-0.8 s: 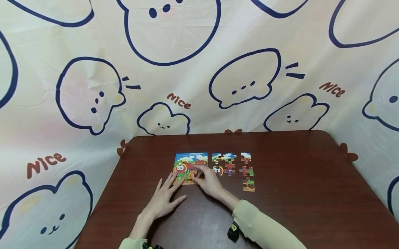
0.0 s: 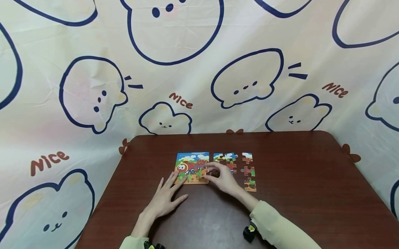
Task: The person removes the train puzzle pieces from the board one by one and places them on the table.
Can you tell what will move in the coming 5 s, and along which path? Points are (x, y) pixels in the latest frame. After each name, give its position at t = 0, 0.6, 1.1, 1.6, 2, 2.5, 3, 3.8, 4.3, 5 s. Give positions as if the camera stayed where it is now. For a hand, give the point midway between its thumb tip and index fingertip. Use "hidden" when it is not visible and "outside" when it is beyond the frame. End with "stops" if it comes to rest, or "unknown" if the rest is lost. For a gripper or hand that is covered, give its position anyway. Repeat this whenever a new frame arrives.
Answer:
orange and green jigsaw edge piece: (202, 174) (217, 180) (230, 185) (234, 186) stops
left hand: (184, 186) (183, 186) (183, 185) (183, 186) (183, 186) (182, 185) (176, 186) (176, 187) unknown
right hand: (200, 172) (215, 178) (229, 183) (233, 184) (234, 185) (231, 179) (224, 170) (191, 172) (185, 177) (182, 176)

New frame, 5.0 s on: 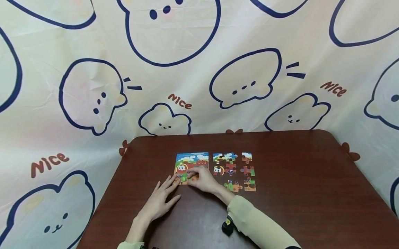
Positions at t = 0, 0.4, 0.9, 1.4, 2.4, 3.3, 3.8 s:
green and orange jigsaw corner piece: (182, 179) (182, 178) (183, 178) (182, 177) (184, 181) (201, 179) (215, 187)
right hand: (182, 177) (182, 176) (182, 176) (182, 176) (182, 180) (198, 179) (213, 187)

